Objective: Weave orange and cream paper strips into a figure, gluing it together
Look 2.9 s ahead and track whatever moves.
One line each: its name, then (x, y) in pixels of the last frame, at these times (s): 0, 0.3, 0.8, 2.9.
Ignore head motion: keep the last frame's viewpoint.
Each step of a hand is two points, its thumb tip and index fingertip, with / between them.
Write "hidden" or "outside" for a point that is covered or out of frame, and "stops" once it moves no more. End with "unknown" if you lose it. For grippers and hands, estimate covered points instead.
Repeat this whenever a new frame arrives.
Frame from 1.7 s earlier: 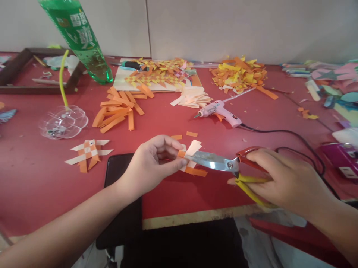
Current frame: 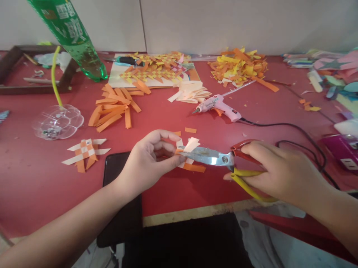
scissors with red and yellow handles: (228, 159) (229, 160) (229, 160) (246, 145)
woven orange and cream paper fish: (183, 151) (183, 151) (183, 153) (180, 144)
left hand: (187, 157)/(177, 143) (188, 157)/(178, 143) (188, 158)/(178, 145) (181, 146)/(176, 139)
right hand: (227, 171)/(242, 153) (227, 174)/(243, 153) (229, 169)/(244, 152) (247, 141)/(247, 148)

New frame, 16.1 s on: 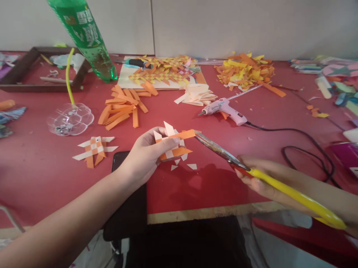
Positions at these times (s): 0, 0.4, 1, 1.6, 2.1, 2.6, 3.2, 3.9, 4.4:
scissors with red and yellow handles: hidden (238, 166) (236, 167) (236, 167) (236, 165) (237, 161) (255, 143) (262, 140) (262, 140)
woven orange and cream paper fish: (171, 144) (172, 146) (172, 147) (172, 148) (171, 145) (164, 127) (161, 121) (154, 116) (155, 117)
orange and cream paper offcuts: (183, 162) (183, 162) (183, 162) (183, 162) (183, 162) (183, 162) (183, 162) (184, 156) (178, 151)
left hand: (181, 138)/(170, 138) (184, 142)/(174, 141) (184, 142)/(175, 141) (184, 143)/(175, 142) (181, 140)/(173, 141) (171, 130)/(168, 130) (160, 120)/(160, 123) (154, 115)/(152, 119) (155, 116)/(151, 120)

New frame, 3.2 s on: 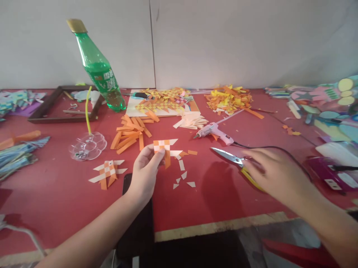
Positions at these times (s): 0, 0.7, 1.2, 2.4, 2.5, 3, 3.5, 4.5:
scissors with red and yellow handles: (241, 162) (236, 152) stops
woven orange and cream paper fish: (164, 148) (159, 144) (160, 145) (163, 146) (163, 147) (164, 147) (168, 150) (175, 155)
clear flower-shaped plastic tray: (88, 147) (88, 147) (88, 147) (88, 147) (88, 147) (88, 147) (86, 147) (166, 115)
orange and cream paper offcuts: (183, 171) (184, 176) (179, 172) (183, 180) stops
left hand: (164, 148)/(164, 149) (160, 144)/(157, 146) (160, 145)/(157, 147) (164, 146)/(161, 148) (164, 146)/(162, 148) (164, 147)/(163, 149) (174, 157)/(171, 154) (172, 155)/(176, 155)
right hand: (245, 160)/(241, 154) (173, 150)/(177, 149) (187, 177)/(176, 158) (192, 192)/(181, 177) (188, 183)/(180, 175) (177, 117)/(178, 121) (100, 146)/(97, 154) (176, 120)/(171, 122)

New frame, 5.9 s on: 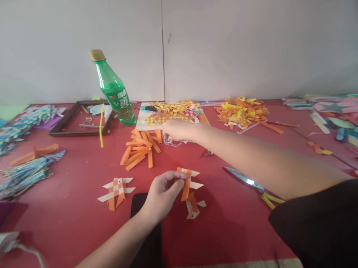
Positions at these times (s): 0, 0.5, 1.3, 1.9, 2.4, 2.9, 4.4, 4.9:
woven orange and cream paper fish: (186, 177) (186, 178) (162, 159) (164, 159) stops
left hand: (183, 177)/(188, 178) (183, 178)/(188, 178) (160, 163)/(160, 157) (161, 163)/(161, 157) stops
right hand: (167, 142)/(167, 137) (167, 144)/(167, 139) (184, 147)/(182, 148) (192, 165)/(184, 165) (191, 166)/(185, 167) (190, 165)/(186, 166) (176, 139)/(174, 143) unknown

